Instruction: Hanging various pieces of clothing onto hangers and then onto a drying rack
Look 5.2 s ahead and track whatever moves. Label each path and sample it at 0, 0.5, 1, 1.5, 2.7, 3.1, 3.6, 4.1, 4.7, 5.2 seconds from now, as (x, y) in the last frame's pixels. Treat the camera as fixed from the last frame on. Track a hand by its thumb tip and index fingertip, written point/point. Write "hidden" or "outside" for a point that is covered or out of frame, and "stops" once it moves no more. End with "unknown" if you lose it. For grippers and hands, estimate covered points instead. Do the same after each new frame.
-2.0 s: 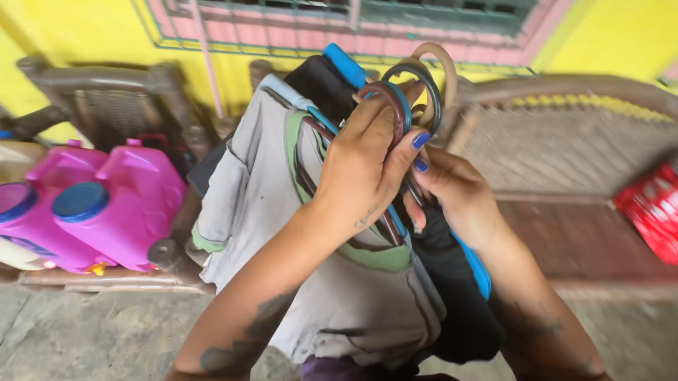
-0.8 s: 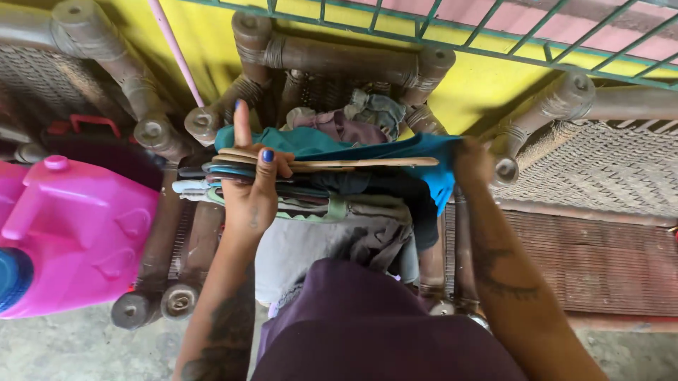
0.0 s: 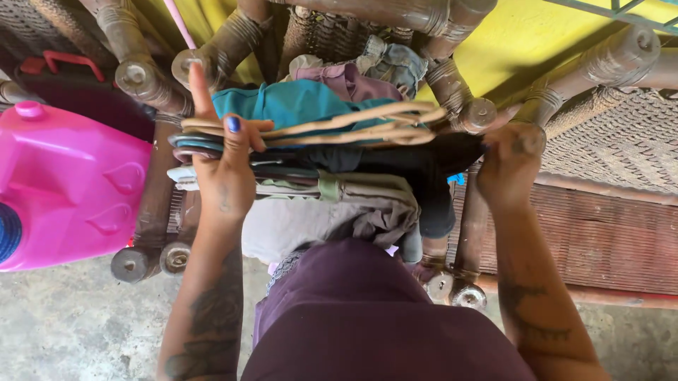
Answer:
bunch of tan, blue and maroon hangers: (291, 143) (294, 148) (326, 151) (350, 179) (347, 171) (348, 150) (346, 153) (335, 152) (343, 127) (330, 123)
turquoise blue shirt: (297, 108) (299, 125) (325, 139) (345, 143) stops
black shirt: (413, 169) (436, 181) (429, 167) (397, 179) (405, 169) (406, 162) (422, 143) (408, 148) (407, 148) (405, 140)
gray T-shirt with green collar: (323, 212) (335, 215) (350, 217) (360, 232) (356, 225) (354, 218) (355, 214) (343, 209) (355, 212) (356, 205)
left hand: (232, 115)/(199, 76) (250, 124)/(211, 90) (301, 139)/(247, 97) (332, 178)/(285, 139) (332, 169)/(285, 132) (321, 142)/(292, 108) (322, 149)/(279, 115) (315, 142)/(261, 111) (305, 116)/(270, 80) (293, 132)/(248, 96)
right hand: (490, 137)/(488, 139) (503, 165)/(499, 158) (467, 145)/(472, 142) (408, 174)/(441, 162) (429, 169)/(443, 154) (464, 172)/(469, 141) (447, 168)/(453, 150) (415, 173)/(421, 159) (467, 204)/(461, 195) (498, 192)/(496, 189)

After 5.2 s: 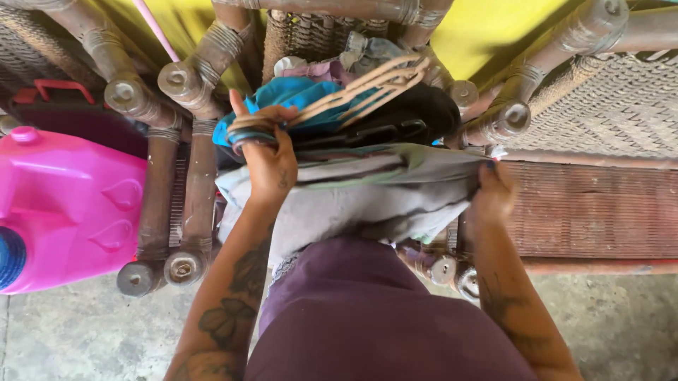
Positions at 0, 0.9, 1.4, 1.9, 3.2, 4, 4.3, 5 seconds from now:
bunch of tan, blue and maroon hangers: (312, 114) (420, 140) (574, 130) (516, 162) outside outside outside outside
turquoise blue shirt: (291, 97) (291, 97) (300, 95) (271, 96) (271, 96) hidden hidden hidden
black shirt: (387, 122) (276, 162) (340, 130) (331, 119) (331, 119) hidden hidden hidden
gray T-shirt with green collar: (350, 196) (321, 208) (341, 211) (346, 204) (330, 300) hidden hidden hidden
left hand: (278, 127)/(230, 95) (377, 197)/(401, 148) (271, 124)/(246, 98) (329, 189)/(356, 158) outside outside outside outside
right hand: (487, 168)/(485, 165) (428, 154)/(446, 150) (599, 135)/(594, 145) (503, 197)/(507, 200) outside outside outside outside

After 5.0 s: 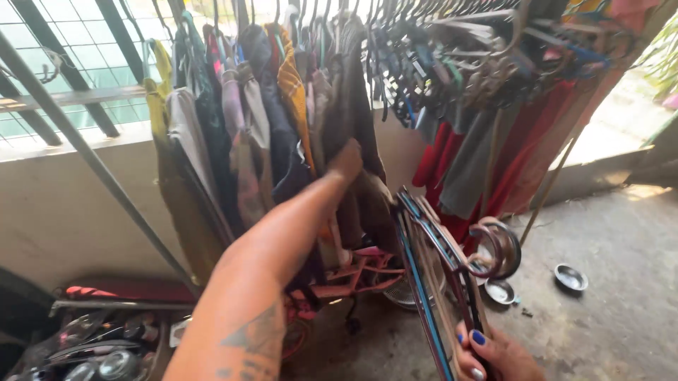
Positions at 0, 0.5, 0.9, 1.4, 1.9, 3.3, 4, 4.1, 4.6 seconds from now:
bunch of tan, blue and maroon hangers: (445, 275) (335, 232) (314, 101) (332, 73) (308, 83) (308, 83) hidden hidden hidden
brown shorts: (355, 143) (267, 153) (279, 162) (297, 148) (214, 133) hidden hidden hidden hidden
bunch of green and black hangers: hidden (71, 67) (71, 67) (71, 67) hidden (85, 99) outside outside hidden
olive yellow T-shirt: (180, 190) (180, 190) (180, 190) (180, 190) (180, 190) (212, 225) outside outside hidden
dark teal shirt: (212, 138) hidden hidden hidden hidden (158, 62) (476, 369) outside hidden
left hand: (355, 163)/(355, 152) (237, 165)/(236, 168) (263, 178)/(263, 182) (305, 209)/(309, 186) (56, 129)/(69, 107) (3, 191)/(1, 164) outside outside unknown
right hand: (475, 339)/(463, 343) (360, 280)/(357, 286) (325, 68)/(321, 74) (340, 57)/(340, 61) (350, 68)/(359, 44) (146, 137)/(153, 133) outside outside unknown

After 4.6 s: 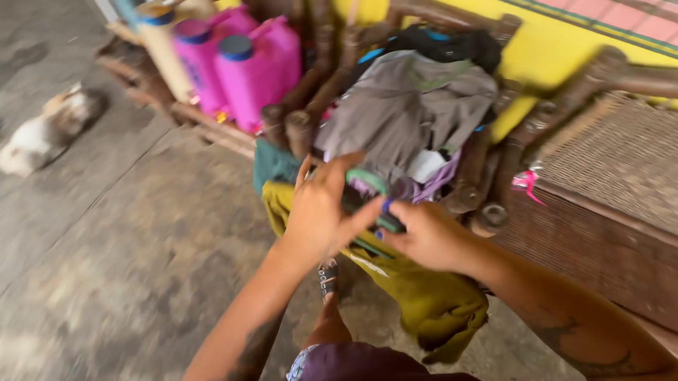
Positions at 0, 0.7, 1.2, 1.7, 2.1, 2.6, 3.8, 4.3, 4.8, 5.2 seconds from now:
bunch of green and black hangers: (371, 212) outside outside (434, 3) (430, 6) outside (440, 21) (439, 26) (462, 25) (489, 69)
olive yellow T-shirt: (408, 280) (446, 41) (445, 41) (434, 55) (432, 54) (428, 54) (431, 73) (434, 90) (435, 66) (426, 105)
dark teal shirt: (275, 164) outside (482, 7) (464, 13) (480, 18) (472, 31) outside (438, 7) outside (433, 15)
light gray garment with white trim: hidden (511, 0) (488, 21) (470, 33) (466, 26) (464, 43) (492, 81) hidden hidden hidden
left hand: (385, 204)/(361, 160) outside outside outside outside outside outside outside (491, 1)/outside (418, 54)/(439, 25)
right hand: (380, 235)/(391, 227) (529, 35)/(535, 4) (478, 70)/(488, 60) (479, 66)/(480, 66) (530, 61)/(529, 59) (517, 75)/(516, 79) (511, 87)/(510, 87) (529, 69)/(531, 82) (475, 49)/(493, 17) (507, 71)/(507, 65)

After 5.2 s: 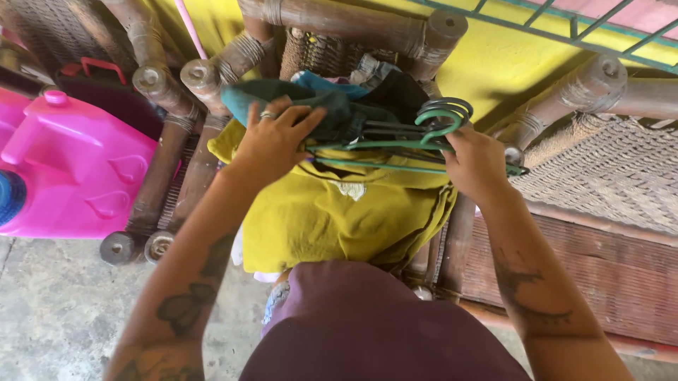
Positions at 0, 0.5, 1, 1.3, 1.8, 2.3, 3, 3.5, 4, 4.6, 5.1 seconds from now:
bunch of green and black hangers: (424, 140) (434, 155) (471, 151) (459, 153) (466, 147) (460, 149) (447, 163) (503, 174) (448, 150) (325, 143) outside
olive yellow T-shirt: (339, 212) (341, 206) (340, 198) (343, 208) (347, 198) (347, 198) (347, 198) (339, 190) (336, 192) (308, 200) (308, 200)
dark teal shirt: (307, 106) (310, 103) (290, 86) (279, 85) (279, 85) (279, 85) (279, 85) (279, 85) (279, 85) (279, 85) hidden
light gray garment with white trim: hidden hidden (371, 120) (373, 132) (374, 102) (369, 96) (380, 98) (330, 88) (347, 79) (347, 79) hidden
left hand: (304, 158)/(325, 110) (342, 119)/(345, 119) (302, 88)/(298, 69) (362, 111)/(364, 115) (347, 89)/(355, 85) (358, 80)/(361, 73) (378, 87)/(354, 93) (295, 57)/(292, 73) (360, 157)/(359, 108) (212, 155)/(201, 128) outside
right hand: (450, 152)/(450, 145) (457, 154)/(451, 147) (515, 171)/(516, 182) (502, 163)/(506, 170) (507, 167)/(503, 168) (502, 173)/(497, 174) (491, 178)/(485, 187) (528, 198)/(519, 189) (460, 183)/(456, 178) (348, 168)/(340, 162) outside

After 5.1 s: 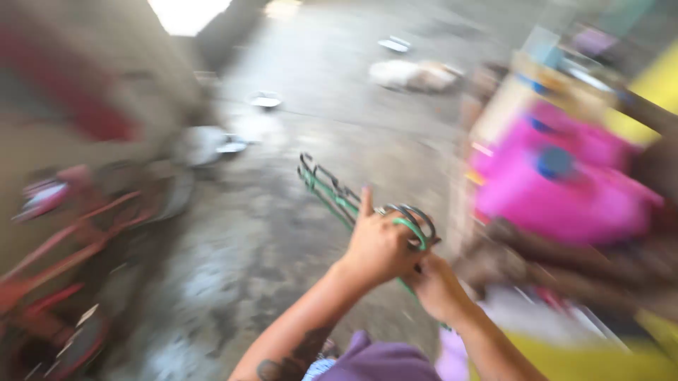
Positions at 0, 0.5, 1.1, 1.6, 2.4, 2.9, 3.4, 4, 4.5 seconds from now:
bunch of green and black hangers: (366, 217) (118, 279) outside outside outside outside outside stops
left hand: (436, 239)/(428, 228) (114, 243)/(132, 233) outside outside outside outside outside outside outside
right hand: (401, 270)/(403, 273) (195, 292)/(192, 288) (49, 275)/(61, 286) outside outside outside outside outside outside

